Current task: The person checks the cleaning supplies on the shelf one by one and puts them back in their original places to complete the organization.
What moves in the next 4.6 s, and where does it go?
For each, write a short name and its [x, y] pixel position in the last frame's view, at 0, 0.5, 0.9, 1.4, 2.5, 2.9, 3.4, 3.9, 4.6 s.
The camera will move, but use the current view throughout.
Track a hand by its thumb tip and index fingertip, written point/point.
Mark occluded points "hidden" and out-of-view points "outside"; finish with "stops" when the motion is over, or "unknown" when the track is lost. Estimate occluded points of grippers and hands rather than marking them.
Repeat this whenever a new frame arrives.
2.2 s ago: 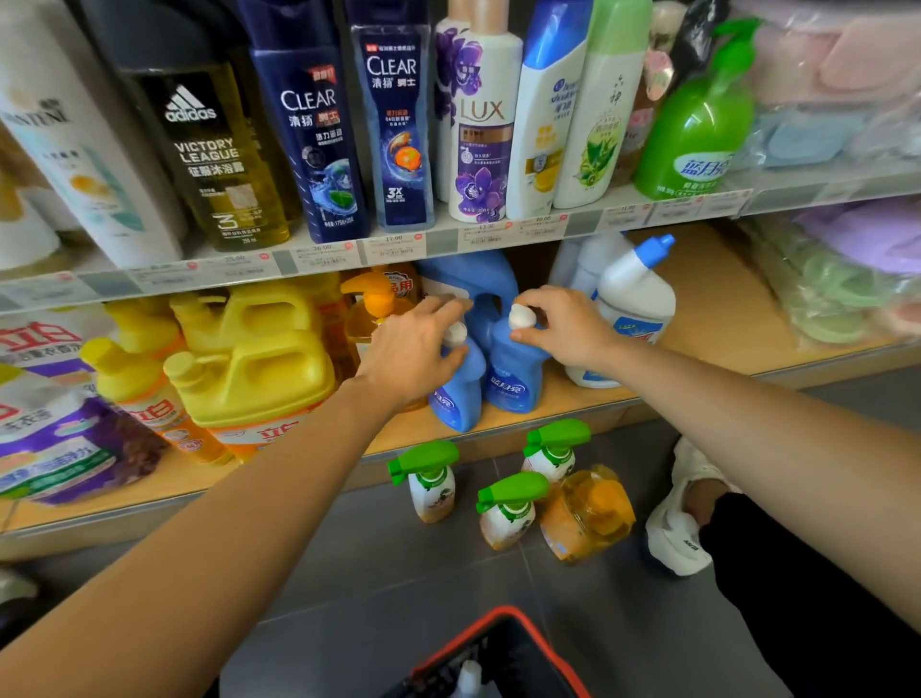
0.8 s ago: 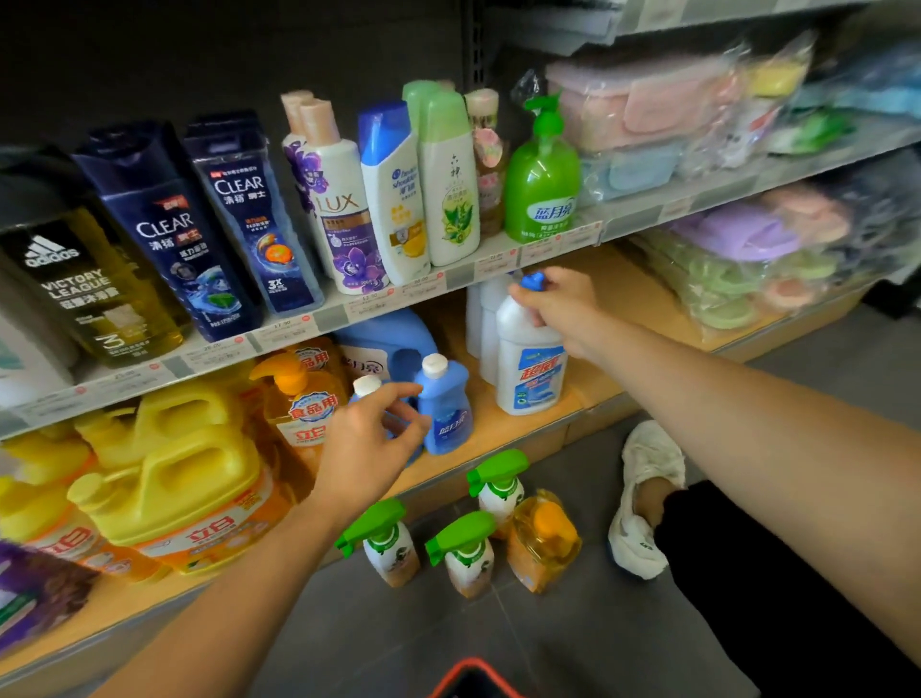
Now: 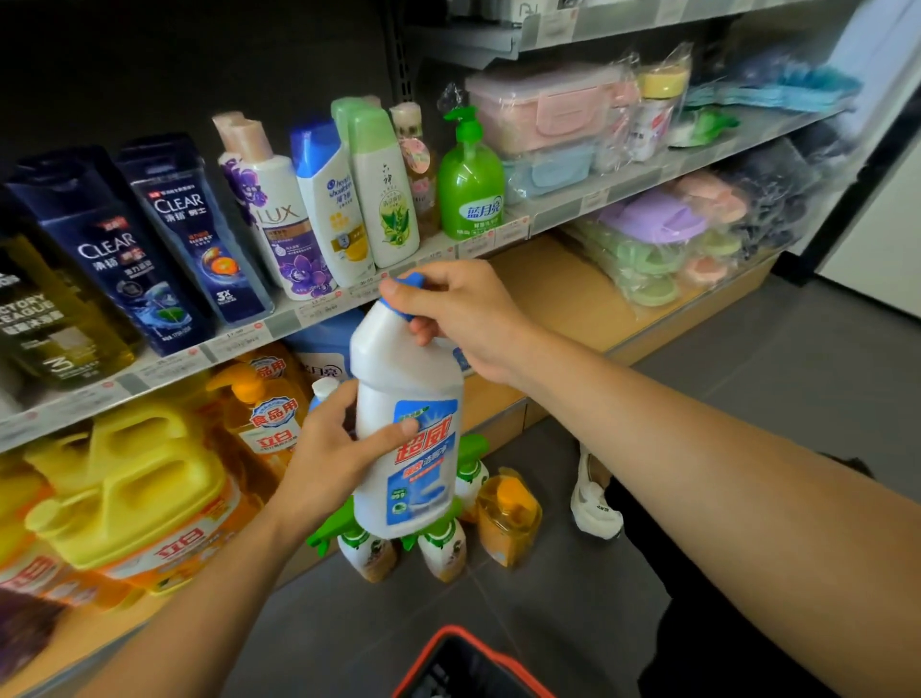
white toilet cleaner bottle with blue cap: [407, 414] [333, 499] [304, 567] [260, 538] [228, 480] [249, 601] [235, 608] [224, 583] [243, 558]
left hand: [410, 423]/[401, 391] [323, 479]/[336, 452] [287, 523]/[311, 494] [267, 521]/[258, 478] [143, 496]/[173, 504] [272, 665]/[256, 530] [262, 624]/[239, 546] [241, 611]/[209, 537] [259, 608]/[212, 529]
right hand: [388, 291]/[396, 308] [329, 379]/[302, 337] [308, 401]/[294, 369] [255, 377]/[266, 400] [310, 561]/[314, 495] [277, 610]/[249, 522] [236, 565]/[183, 487] [249, 538]/[233, 479] [250, 485]/[227, 454]

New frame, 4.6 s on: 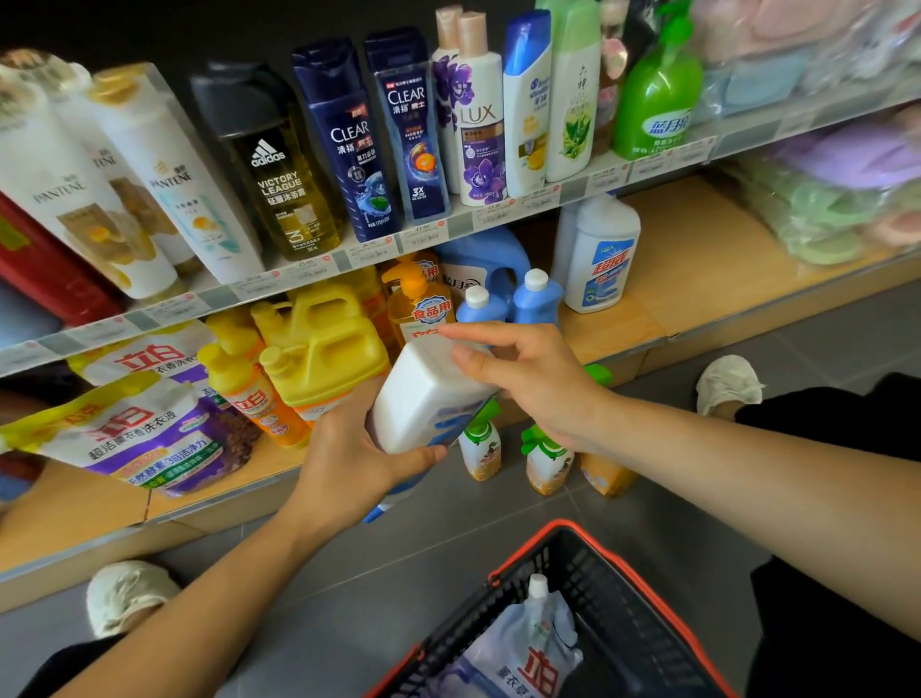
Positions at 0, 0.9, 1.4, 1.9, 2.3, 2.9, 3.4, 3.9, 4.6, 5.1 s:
white toilet cleaner bottle with blue cap: [427, 410] [415, 403] [396, 392] [406, 437] [538, 497] [569, 500] stops
white toilet cleaner bottle with blue cap: [602, 255] [602, 255] [602, 255] [602, 255] [602, 255] [602, 255] [595, 253] [605, 282] [492, 391] [444, 414]
left hand: [444, 447]/[412, 380] [435, 431]/[409, 372] [395, 391]/[387, 357] [370, 473]/[373, 482] [431, 436]/[431, 426] [536, 326]/[530, 274] [520, 305]/[518, 270] [527, 327]/[525, 267] [513, 417]/[498, 374] [456, 462]/[436, 409]
right hand: [454, 346]/[439, 317] [466, 360]/[436, 326] [467, 449]/[457, 397] [460, 437]/[449, 403] [513, 489]/[516, 456] [590, 360]/[589, 352] [594, 256]/[615, 226] [608, 297]/[612, 254] [514, 328]/[511, 312] [479, 307]/[502, 335]

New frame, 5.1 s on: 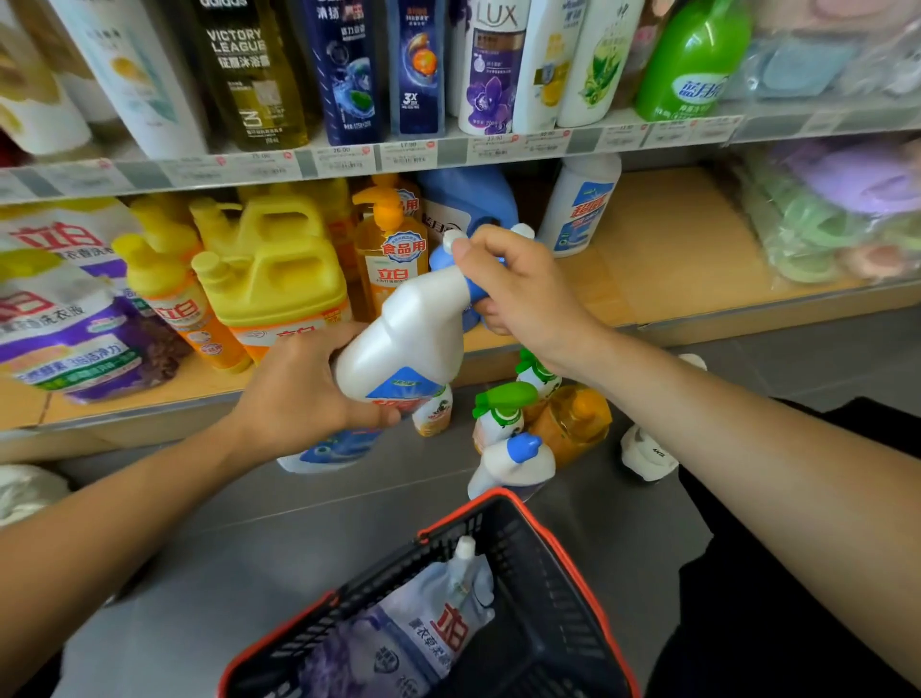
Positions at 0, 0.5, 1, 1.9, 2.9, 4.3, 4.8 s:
white toilet cleaner bottle with blue cap: [396, 360] [406, 409] [422, 398] [367, 340] [373, 428] [366, 395] [400, 378]
left hand: [402, 415]/[389, 354] [400, 449]/[415, 401] [413, 444]/[430, 391] [352, 339]/[377, 324] [391, 462]/[380, 376] [369, 419]/[348, 351] [399, 397]/[382, 340]
right hand: [457, 247]/[477, 284] [460, 281]/[445, 255] [480, 268]/[484, 215] [417, 464]/[406, 403] [395, 410]/[391, 318] [474, 361]/[467, 344] [497, 358]/[490, 341]

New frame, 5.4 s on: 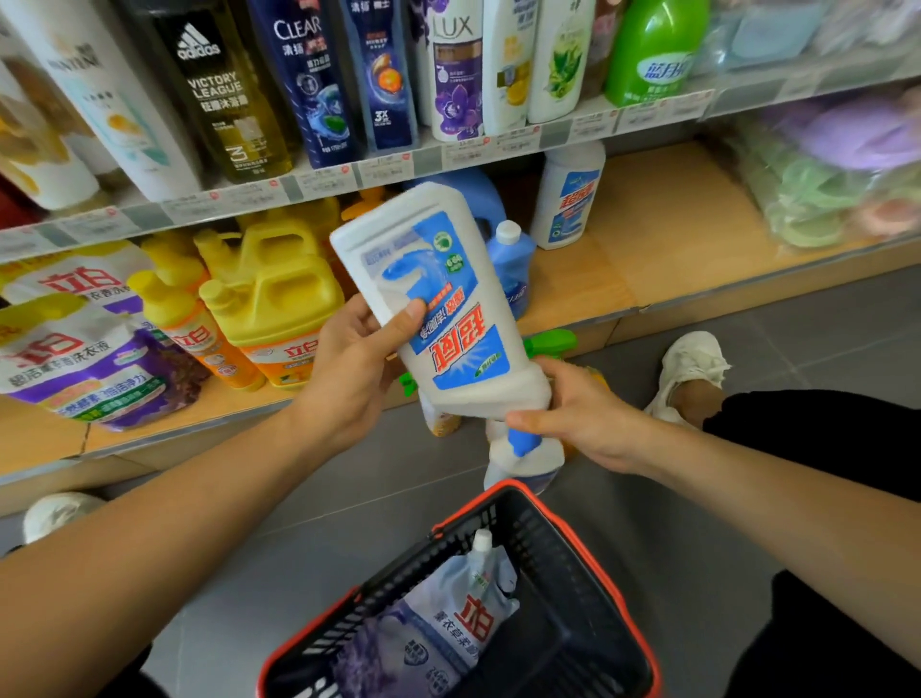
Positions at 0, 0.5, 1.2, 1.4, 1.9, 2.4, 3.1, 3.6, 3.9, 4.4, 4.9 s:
white toilet cleaner bottle with blue cap: [443, 309] [539, 286] [644, 322] [617, 349] [610, 346] stops
white toilet cleaner bottle with blue cap: [568, 194] [568, 194] [568, 194] [568, 194] [568, 194] [568, 194] [572, 212] [629, 250] [573, 344] [453, 418] [435, 435]
left hand: [417, 306]/[418, 286] [485, 343]/[495, 355] [525, 306]/[521, 248] [515, 304]/[511, 238] [511, 277]/[505, 220] [512, 270]/[504, 223] [509, 274]/[511, 224] [541, 245]/[528, 190] [495, 210]/[517, 191] [337, 317]/[332, 301] [315, 299]/[350, 302]
right hand: [505, 423]/[500, 377] [620, 271]/[623, 232] [642, 302]/[654, 271] [610, 334]/[621, 305] [575, 294]/[583, 287] [565, 224]/[596, 192] [564, 238]/[587, 212] [640, 285]/[639, 238] [601, 365]/[571, 313] [449, 445]/[454, 377] [456, 442]/[442, 394]

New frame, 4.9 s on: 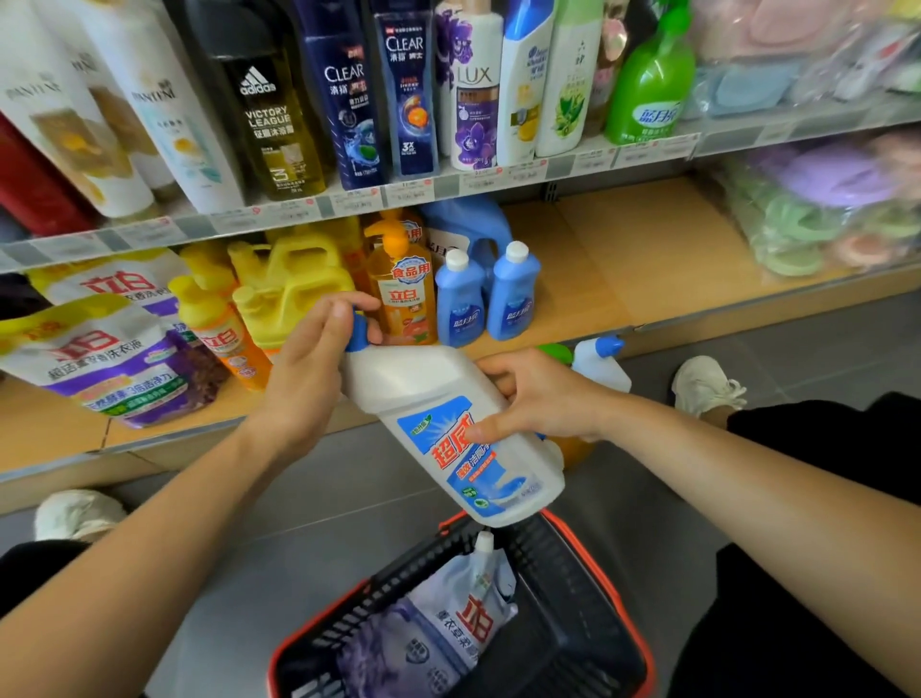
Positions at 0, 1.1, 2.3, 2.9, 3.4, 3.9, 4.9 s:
white toilet cleaner bottle with blue cap: [453, 425] [493, 272] [514, 348] [488, 370] [483, 354] [479, 342] [481, 329]
left hand: [350, 302]/[380, 305] [449, 367]/[453, 336] [478, 313]/[475, 263] [466, 346]/[478, 302] [430, 330]/[433, 285] [360, 300]/[372, 289] [454, 385]/[452, 350]
right hand: [468, 436]/[455, 394] [511, 285]/[508, 273] [473, 372]/[484, 302] [453, 402]/[456, 317] [451, 378]/[467, 304] [462, 352]/[483, 293] [487, 311]/[500, 277]

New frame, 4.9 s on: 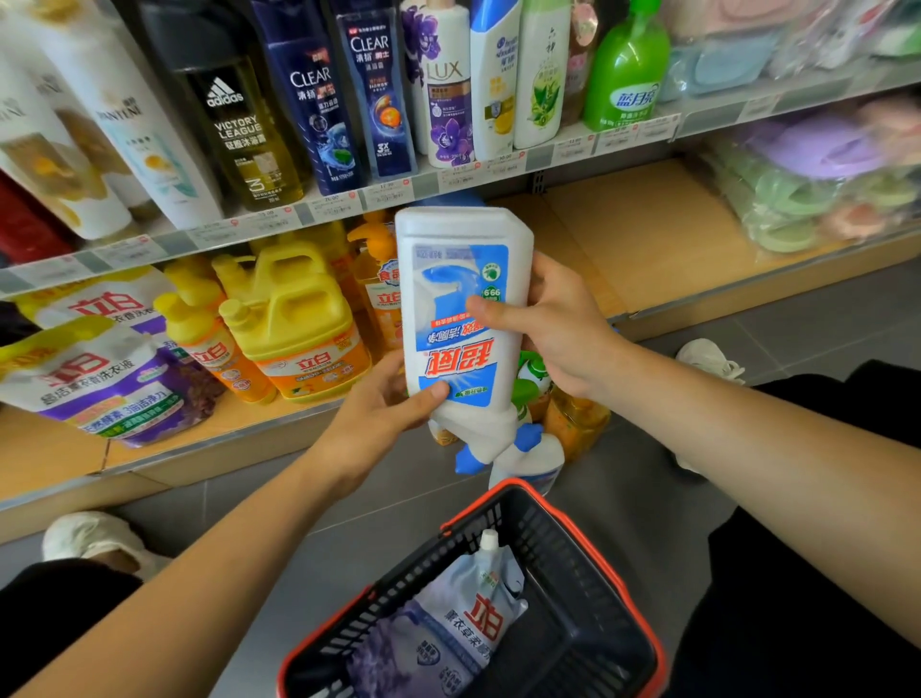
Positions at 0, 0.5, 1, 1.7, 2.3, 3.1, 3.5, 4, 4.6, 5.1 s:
white toilet cleaner bottle with blue cap: [463, 328] [445, 323] [424, 355] [508, 321] [610, 259] [600, 241] stops
spray bottle with green trigger: [512, 406] [512, 406] [512, 406] [512, 406] [511, 406] [506, 395] [488, 355] [545, 300] [570, 246] [565, 240]
left hand: [443, 385]/[440, 350] [435, 401]/[433, 374] [391, 360]/[394, 335] [470, 343]/[484, 356] [516, 404]/[513, 372] [501, 381]/[501, 370] [465, 298]/[460, 305] [449, 273]/[453, 242] [495, 275]/[487, 231] [499, 282]/[484, 230]
right hand: [470, 309]/[482, 274] [476, 289]/[478, 266] [462, 347]/[454, 305] [569, 309]/[562, 277] [634, 218]/[637, 208] [591, 235]/[616, 194] [507, 317]/[485, 282] [540, 233]/[573, 231] [574, 232]/[588, 222] [568, 223]/[580, 208]

